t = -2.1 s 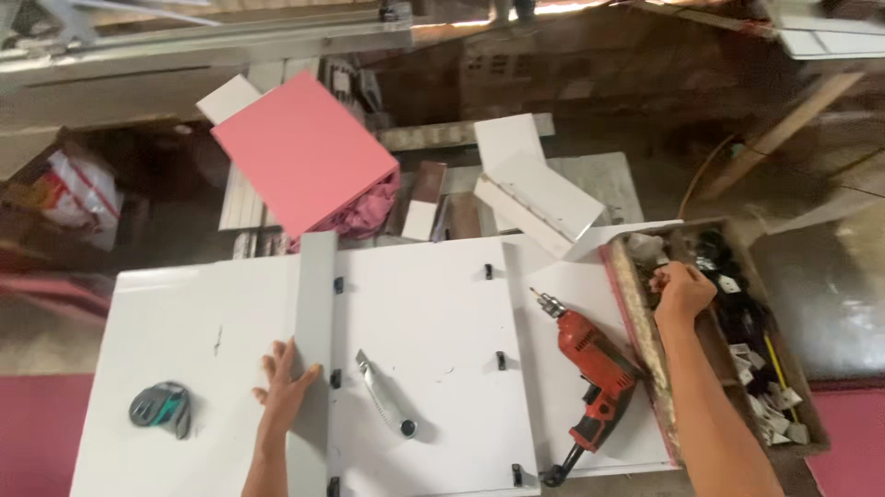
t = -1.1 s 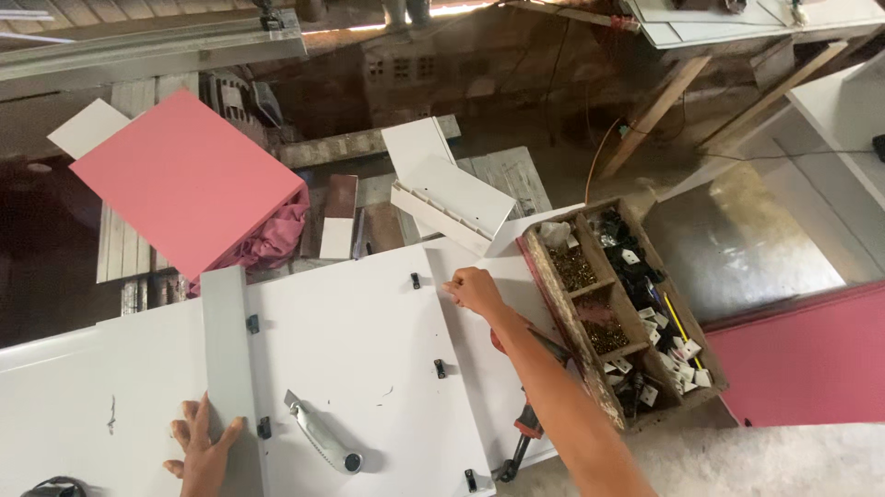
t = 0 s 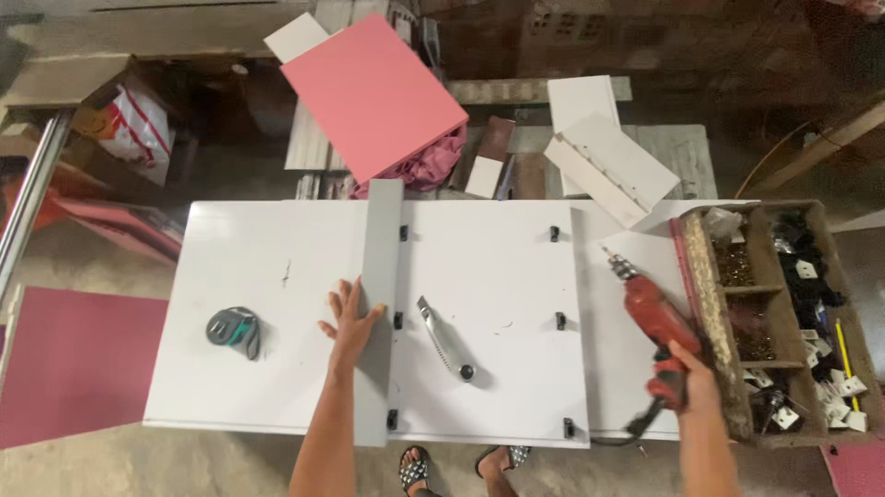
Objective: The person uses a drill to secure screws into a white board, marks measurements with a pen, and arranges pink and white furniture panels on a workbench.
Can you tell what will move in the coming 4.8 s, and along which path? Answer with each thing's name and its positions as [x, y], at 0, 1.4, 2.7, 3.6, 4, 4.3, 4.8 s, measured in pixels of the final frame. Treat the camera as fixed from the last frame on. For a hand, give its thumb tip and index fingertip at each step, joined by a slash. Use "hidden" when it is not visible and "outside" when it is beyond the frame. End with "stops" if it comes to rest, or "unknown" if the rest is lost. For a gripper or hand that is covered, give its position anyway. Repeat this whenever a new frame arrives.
red electric drill: [661, 320] [336, 365] [340, 347] [341, 351] [330, 363] [435, 356] [654, 361]
long grey strip: [378, 311] [378, 311] [378, 311] [378, 311] [378, 311] [378, 311] [351, 315]
left hand: [379, 309]/[360, 280] [379, 309]/[356, 281] [385, 309]/[361, 281] [385, 309]/[361, 282] [384, 309]/[360, 281] [384, 312]/[357, 281] [363, 350]/[329, 306]
right hand: [668, 342]/[661, 354] [364, 401]/[394, 332] [362, 386]/[383, 315] [363, 390]/[374, 327] [363, 391]/[352, 332] [456, 390]/[463, 315] [658, 388]/[640, 371]

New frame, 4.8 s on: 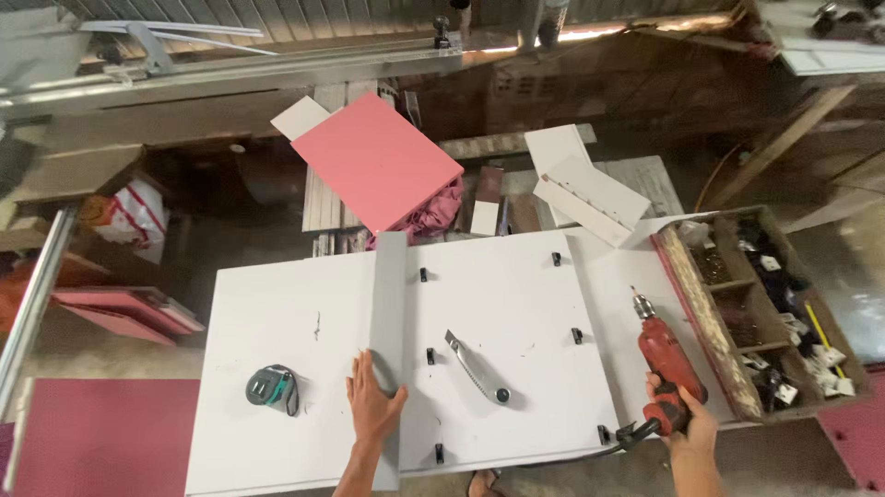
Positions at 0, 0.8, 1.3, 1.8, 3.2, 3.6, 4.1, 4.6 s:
red electric drill: [668, 360] [667, 337] stops
long grey strip: [386, 356] [377, 342] [380, 331] [375, 341] [371, 358] stops
blue pen: hidden hidden hidden [469, 276] [446, 293] [443, 297] [461, 402] [450, 397]
left hand: [402, 387]/[365, 349] [389, 370]/[356, 346] [393, 367]/[356, 342] [394, 364]/[367, 332] [392, 363]/[369, 325] stops
right hand: [677, 384]/[657, 372] [595, 322]/[599, 301] [506, 230]/[503, 223] [491, 270]/[469, 268] [437, 284]/[433, 286] [434, 285]/[432, 286] [447, 376]/[444, 377] [441, 376]/[439, 374]

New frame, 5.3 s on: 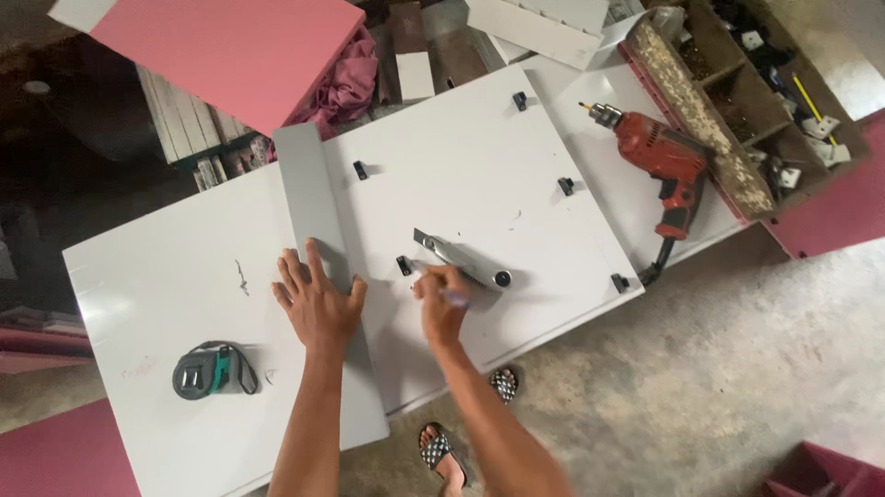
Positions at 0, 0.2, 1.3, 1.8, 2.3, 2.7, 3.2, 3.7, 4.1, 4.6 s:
long grey strip: [329, 279] [329, 279] [329, 279] [329, 279] [329, 279] [329, 279] [320, 316] [272, 302] [291, 283] [291, 283]
blue pen: [448, 293] [502, 337] [492, 418] [506, 403] [541, 310] [612, 239] [617, 220] [493, 265] [478, 232] [478, 232]
silver utility knife: [462, 260] [462, 260] [462, 260] [462, 260] [529, 235] [594, 189] [608, 181] [618, 185] stops
pink panel: [228, 41] [228, 41] [228, 41] [228, 41] [228, 41] [228, 41] [228, 41] [228, 41] [236, 34] outside
left hand: [359, 284]/[311, 245] [358, 283]/[309, 243] [356, 281]/[309, 243] [372, 309]/[319, 266] [400, 369]/[414, 328] [418, 369]/[438, 312] [382, 377]/[311, 351] [314, 312]/[273, 288] [268, 106]/[271, 129] [219, 63]/[220, 65]
right hand: [429, 275]/[422, 282] [479, 312]/[475, 324] [469, 373]/[465, 377] [490, 338]/[489, 321] [531, 269]/[550, 260] [593, 218]/[616, 215] [597, 220]/[624, 183] [493, 252]/[486, 214] [479, 258]/[505, 213] [473, 272]/[515, 198]

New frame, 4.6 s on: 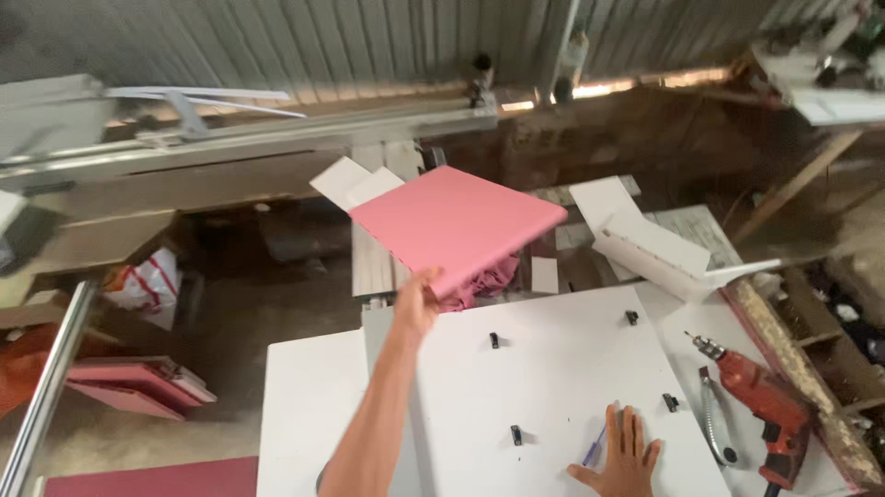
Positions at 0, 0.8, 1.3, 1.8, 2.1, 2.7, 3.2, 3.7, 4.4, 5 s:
long grey strip: [387, 407] [387, 407] [387, 407] [387, 407] [387, 407] [387, 407] [387, 407] [387, 407] [442, 425] [465, 469]
pink panel: [456, 225] [611, 411] [559, 396] [546, 401] [551, 406] [545, 402] [541, 397] [550, 409] [550, 417] [550, 417]
teal and black tape measure: [337, 487] [337, 487] [337, 487] [337, 487] [337, 487] [337, 487] [337, 487] [337, 487] [337, 487] [353, 437]
left hand: [438, 278]/[436, 278] outside outside outside outside outside outside outside/[420, 495] outside/[415, 485] [374, 445]/[368, 404]
right hand: [565, 464]/[614, 406] outside outside outside outside outside outside outside outside outside

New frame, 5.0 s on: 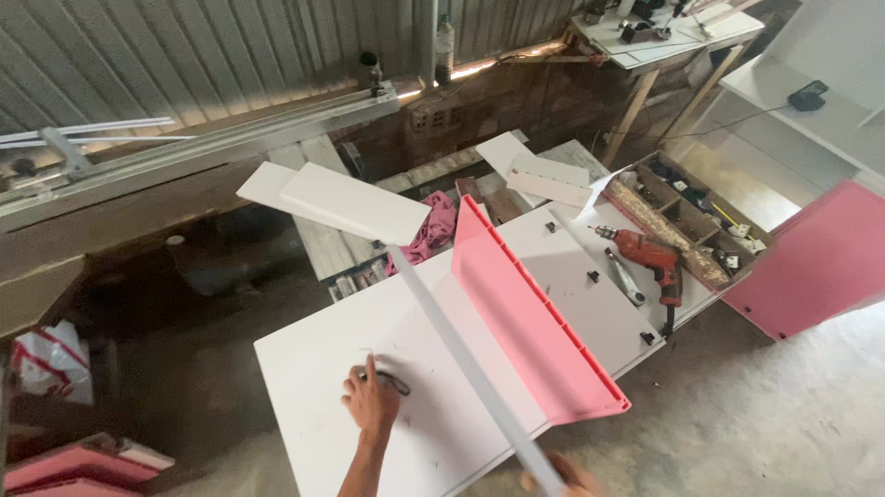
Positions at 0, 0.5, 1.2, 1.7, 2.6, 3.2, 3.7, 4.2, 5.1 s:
long grey strip: [470, 366] [507, 304] [536, 254] [534, 241] [549, 247] stops
teal and black tape measure: [368, 382] [424, 321] [424, 321] [424, 321] [424, 321] [421, 319] [451, 410] [467, 438] [467, 436]
wide white plank: [354, 204] [354, 204] [358, 196] [356, 199] [323, 372] [281, 407] [326, 377] [382, 327] [389, 321]
left hand: [387, 384]/[370, 354] [423, 270]/[406, 261] [399, 237]/[385, 234] [379, 236]/[375, 239] [244, 444]/[254, 428] [137, 452]/[185, 451] [204, 381]/[229, 397] [285, 334]/[290, 352] [344, 356]/[315, 329]

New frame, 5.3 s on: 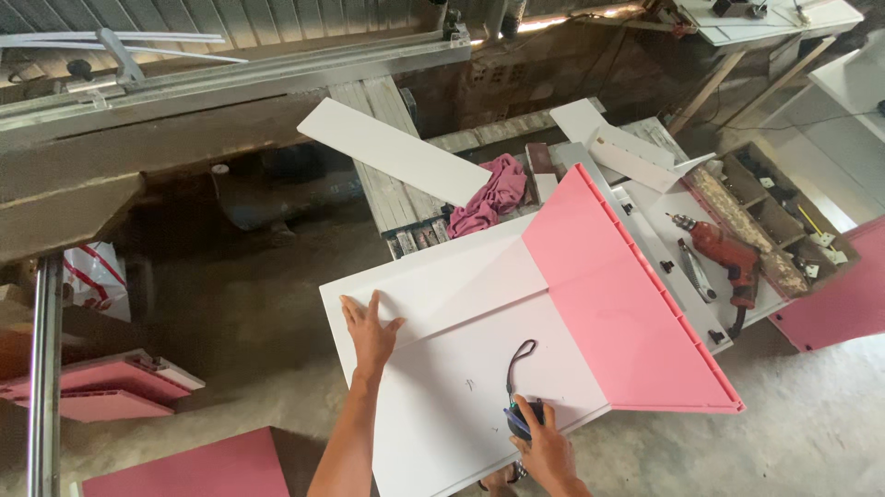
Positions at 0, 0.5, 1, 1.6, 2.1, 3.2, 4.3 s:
blue pen: hidden [537, 397] [368, 289] [329, 288] [324, 293] [373, 296] [461, 314]
teal and black tape measure: [524, 417] [517, 418] hidden hidden hidden hidden [463, 346]
wide white plank: [447, 290] [442, 293] [441, 291] [441, 291] [441, 291] [441, 291] [438, 442]
left hand: [402, 320]/[376, 291] [433, 338]/[415, 302] [417, 341]/[418, 313] [412, 337]/[411, 307] [406, 340]/[406, 307] [421, 338]/[417, 315] [326, 473]/[358, 465]
right hand: [513, 440]/[516, 397] [513, 397]/[526, 375] [343, 301]/[345, 300] [331, 291]/[337, 299] [329, 295]/[335, 301] [353, 291]/[348, 283] [454, 357]/[453, 332]

